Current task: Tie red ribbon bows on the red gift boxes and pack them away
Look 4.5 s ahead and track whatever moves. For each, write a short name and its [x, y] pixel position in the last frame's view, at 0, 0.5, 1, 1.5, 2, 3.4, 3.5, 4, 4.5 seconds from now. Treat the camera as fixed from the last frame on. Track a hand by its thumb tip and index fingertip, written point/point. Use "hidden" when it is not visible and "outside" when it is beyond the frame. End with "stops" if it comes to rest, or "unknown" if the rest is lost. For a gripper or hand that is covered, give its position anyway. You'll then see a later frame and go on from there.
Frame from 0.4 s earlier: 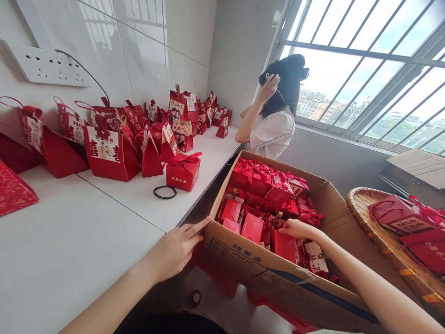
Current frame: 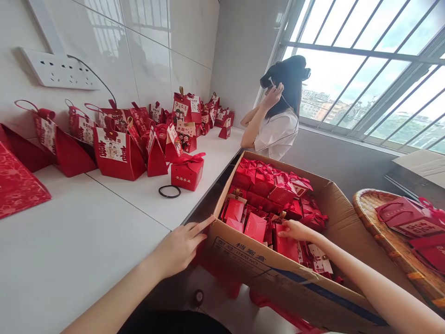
left hand: [191, 243]/[206, 239] [190, 243]/[205, 240] [61, 271]/[90, 257] unknown
right hand: [279, 233]/[282, 232] [267, 231]/[272, 217] [212, 216]/[199, 200] outside outside unknown

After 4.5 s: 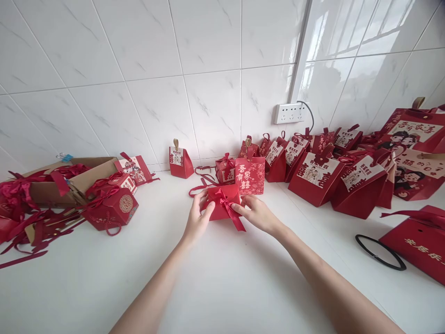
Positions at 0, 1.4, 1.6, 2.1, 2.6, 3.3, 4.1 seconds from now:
left hand: [213, 201]/[209, 191] [223, 211]/[217, 204] [227, 219]/[217, 197] [217, 203]/[216, 205] [215, 202]/[212, 208] [212, 200]/[211, 206] [211, 200]/[211, 205]
right hand: [233, 203]/[242, 212] [238, 195]/[244, 198] [238, 196]/[243, 200] [236, 199]/[241, 202] [239, 195]/[248, 203] [238, 196]/[243, 204] [241, 191]/[244, 200]

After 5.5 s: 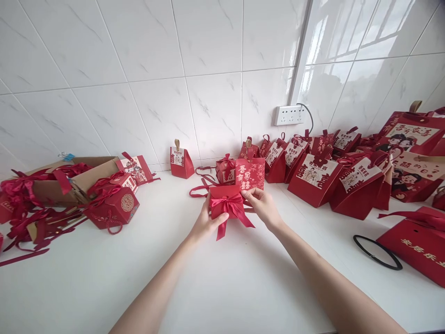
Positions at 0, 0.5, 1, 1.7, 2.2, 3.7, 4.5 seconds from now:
red gift box with ribbon bow: [227, 202] [230, 202] [230, 202] [218, 202] [217, 202] [222, 202] [223, 201]
left hand: [229, 211]/[221, 194] [234, 216]/[228, 196] [218, 202]/[216, 194] [220, 201]/[211, 193] [219, 200]/[210, 192] [215, 200]/[203, 192] [210, 197]/[209, 202]
right hand: [242, 189]/[246, 198] [232, 202]/[241, 189] [232, 209]/[237, 188] [232, 211]/[242, 220] [232, 226]/[242, 230] [235, 199]/[245, 208] [236, 197]/[243, 202]

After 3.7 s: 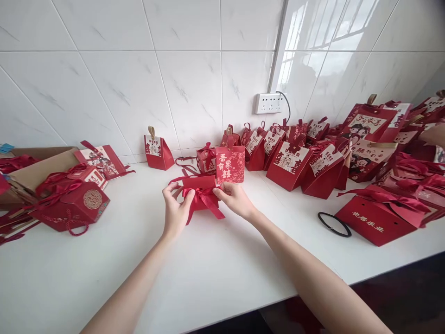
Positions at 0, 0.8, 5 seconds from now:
left hand: [193, 191]/[181, 184] [187, 188]/[188, 193] unknown

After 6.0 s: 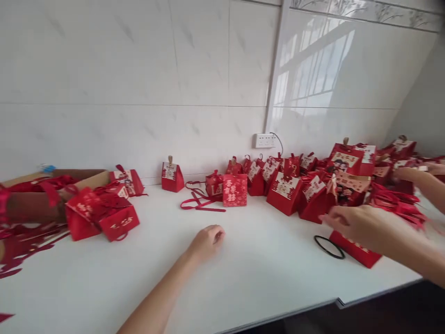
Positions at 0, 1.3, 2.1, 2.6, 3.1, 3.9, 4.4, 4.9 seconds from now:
red gift box with bow and cord loop: [118, 221] [173, 197] [223, 204] [198, 208] [214, 233] [220, 208] stops
left hand: [222, 235]/[224, 239] [182, 210]/[152, 199] [205, 213]/[196, 200] [189, 202]/[193, 199] [210, 215]/[217, 209] [215, 212]/[208, 200] [220, 218]/[206, 200] [220, 219]/[208, 205]
right hand: [322, 205]/[328, 210] [215, 207]/[213, 217] [231, 208]/[237, 199] [226, 221]/[220, 213] unknown

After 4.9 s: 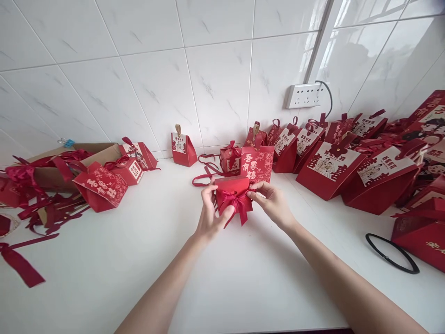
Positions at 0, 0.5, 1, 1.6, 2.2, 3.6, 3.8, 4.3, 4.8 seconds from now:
left hand: [234, 206]/[219, 187] [224, 195]/[222, 201] [221, 192]/[220, 197] [218, 191]/[218, 199] [223, 194]/[222, 194] [219, 193]/[218, 202] [222, 194]/[218, 202] stops
right hand: [247, 191]/[250, 191] [245, 193]/[250, 198] [247, 192]/[250, 197] [247, 192]/[251, 197] [247, 192]/[251, 197] [250, 186]/[252, 196] [249, 188]/[253, 197] [253, 183]/[257, 196] [254, 183]/[256, 195]

